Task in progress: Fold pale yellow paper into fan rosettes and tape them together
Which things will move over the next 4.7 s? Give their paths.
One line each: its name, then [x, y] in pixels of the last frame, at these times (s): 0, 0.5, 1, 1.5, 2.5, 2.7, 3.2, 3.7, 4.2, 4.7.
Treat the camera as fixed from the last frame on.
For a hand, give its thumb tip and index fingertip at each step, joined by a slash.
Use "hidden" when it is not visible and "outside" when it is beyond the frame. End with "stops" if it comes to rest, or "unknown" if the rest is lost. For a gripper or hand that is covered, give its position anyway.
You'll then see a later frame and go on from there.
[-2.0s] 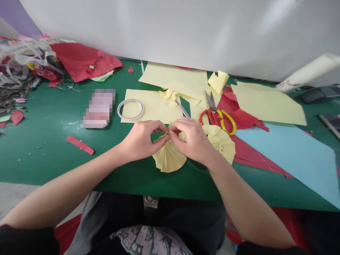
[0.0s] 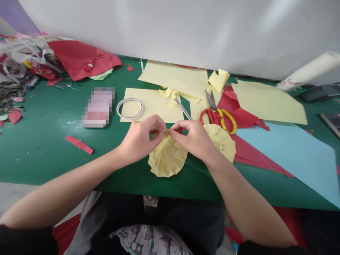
pale yellow pleated paper rosette: [168, 152] [166, 148] [166, 147] [165, 147] [170, 148] [169, 148] [169, 146] [172, 149] [168, 139] [160, 142]
white tape backing strip: hidden hidden hidden hidden hidden hidden hidden [172, 131] [183, 119] [191, 114]
left hand: [162, 133]/[164, 130] [162, 132]/[162, 129] [161, 132]/[163, 130] [160, 134]/[166, 134] [161, 133]/[163, 129] [161, 133]/[164, 130] [160, 133]/[165, 132] [158, 129]/[159, 124] [148, 122]/[149, 114] [150, 123]/[152, 115]
right hand: [169, 131]/[170, 137] [168, 130]/[169, 136] [167, 130]/[168, 135] [169, 131]/[169, 137] [169, 129]/[170, 136] [170, 129]/[171, 136] [173, 130]/[174, 137] [173, 130]/[174, 137] [193, 118]/[196, 126] [199, 111]/[192, 110]

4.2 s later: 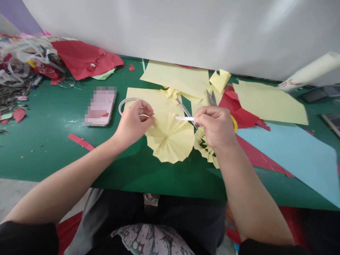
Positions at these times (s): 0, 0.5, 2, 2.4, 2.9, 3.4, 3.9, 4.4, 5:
pale yellow pleated paper rosette: [169, 138] [162, 141] [164, 143] [165, 143] [164, 144] [163, 142] [166, 139] [170, 140] [170, 140]
thin white tape roll: [132, 108] [132, 108] [132, 108] [132, 108] [132, 108] [132, 108] [132, 108] [132, 108] [158, 100]
white tape backing strip: [185, 118] [193, 114] stops
left hand: [150, 121]/[152, 113] [152, 122]/[155, 114] [156, 130]/[163, 122] [162, 129]/[163, 130] [162, 127]/[164, 128] [160, 126]/[163, 126] [149, 123]/[155, 119] [137, 119]/[138, 114] [153, 114]/[157, 115]
right hand: [195, 117]/[198, 125] [201, 111]/[194, 110] [173, 127]/[172, 130] [171, 128]/[170, 129] [170, 128]/[169, 128] [171, 131]/[165, 125] [176, 126]/[173, 119] [187, 120]/[186, 105] [178, 124]/[177, 103]

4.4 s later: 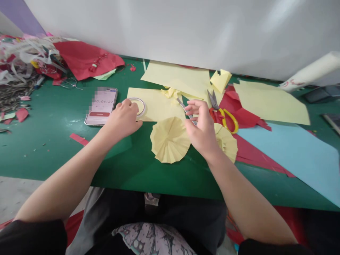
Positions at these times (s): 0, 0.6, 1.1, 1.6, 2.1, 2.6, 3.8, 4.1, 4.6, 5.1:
pale yellow pleated paper rosette: [171, 140] [171, 140] [171, 140] [171, 140] [171, 140] [171, 140] [168, 144] [169, 148] [173, 149] [174, 148]
thin white tape roll: [133, 108] [159, 100] [162, 103] [156, 100] [164, 110] [158, 106] [137, 111] stops
white tape backing strip: hidden hidden hidden hidden [172, 123] [170, 124] [170, 125] [168, 123] [168, 132] [168, 130]
left hand: [138, 119]/[139, 114] [154, 114]/[158, 115] [161, 120]/[163, 121] [157, 113]/[161, 114] [168, 124]/[169, 124] [159, 118]/[162, 119] [165, 125]/[165, 128] [162, 126]/[164, 128] [165, 129]/[167, 129] [163, 131]/[168, 130]
right hand: [188, 120]/[186, 104] [179, 123]/[178, 103] [178, 124]/[173, 110] [190, 119]/[186, 104] [175, 126]/[174, 126] [176, 130]/[173, 133] [178, 125]/[174, 100] [180, 121]/[174, 123] [173, 132]/[176, 119] [172, 131]/[176, 119]

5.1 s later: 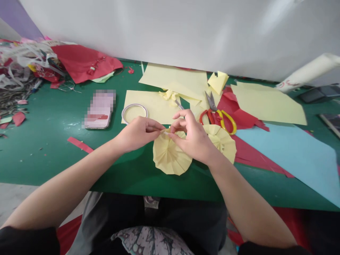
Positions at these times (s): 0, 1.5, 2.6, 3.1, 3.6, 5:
pale yellow pleated paper rosette: [173, 151] [165, 154] [157, 155] [157, 153] [165, 151] [164, 149]
left hand: [161, 134]/[166, 132] [159, 132]/[164, 132] [162, 133]/[161, 134] [163, 133]/[166, 133] [167, 130]/[164, 131] [161, 134]/[166, 135]
right hand: [170, 134]/[173, 121] [178, 128]/[174, 120] [174, 136]/[173, 136] [168, 134]/[167, 128] [174, 127]/[174, 125] [170, 134]/[170, 138]

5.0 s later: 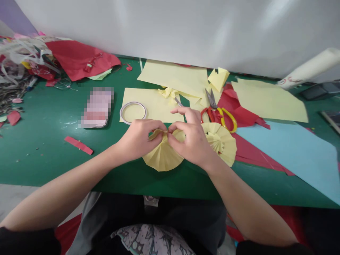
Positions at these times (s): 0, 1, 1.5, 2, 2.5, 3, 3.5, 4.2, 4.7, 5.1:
pale yellow pleated paper rosette: [164, 148] [164, 152] [166, 152] [167, 152] [167, 152] [165, 151] [157, 142] [158, 147] [159, 146] [157, 150]
white tape backing strip: hidden hidden hidden hidden hidden [168, 130] [186, 116] stops
left hand: [160, 133]/[165, 134] [159, 133]/[164, 135] [160, 133]/[167, 133] [161, 134]/[167, 133] [160, 132]/[166, 131] [160, 132]/[165, 131] [145, 122]/[152, 119] [147, 128]/[159, 120] [153, 126]/[158, 117] [161, 131]/[159, 125]
right hand: [169, 133]/[169, 137] [171, 130]/[169, 138] [169, 130]/[169, 137] [169, 132]/[169, 137] [170, 131]/[169, 136] [170, 129]/[170, 136] [192, 115]/[193, 124] [172, 127]/[167, 128] [175, 128]/[168, 128] [171, 129]/[164, 131]

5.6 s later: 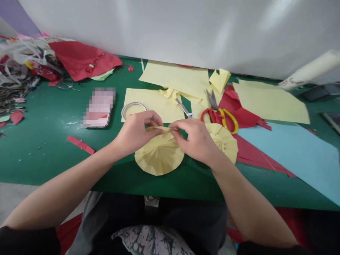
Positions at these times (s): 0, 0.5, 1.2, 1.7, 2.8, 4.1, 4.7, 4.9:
thin white tape roll: [134, 113] [134, 113] [140, 105] [158, 108] [159, 107] [157, 110] [157, 111] [158, 115]
left hand: [164, 130]/[161, 127] [158, 116]/[160, 121] [139, 115]/[141, 115] [158, 122]/[161, 122] [160, 123]/[165, 119] [160, 120]/[165, 116] [164, 126]/[165, 115] [166, 127]/[164, 117]
right hand: [173, 130]/[166, 131] [175, 129]/[169, 130] [175, 124]/[171, 112] [172, 131]/[168, 105] [176, 129]/[174, 118] [185, 119]/[183, 119] [176, 126]/[169, 120] [175, 126]/[169, 121]

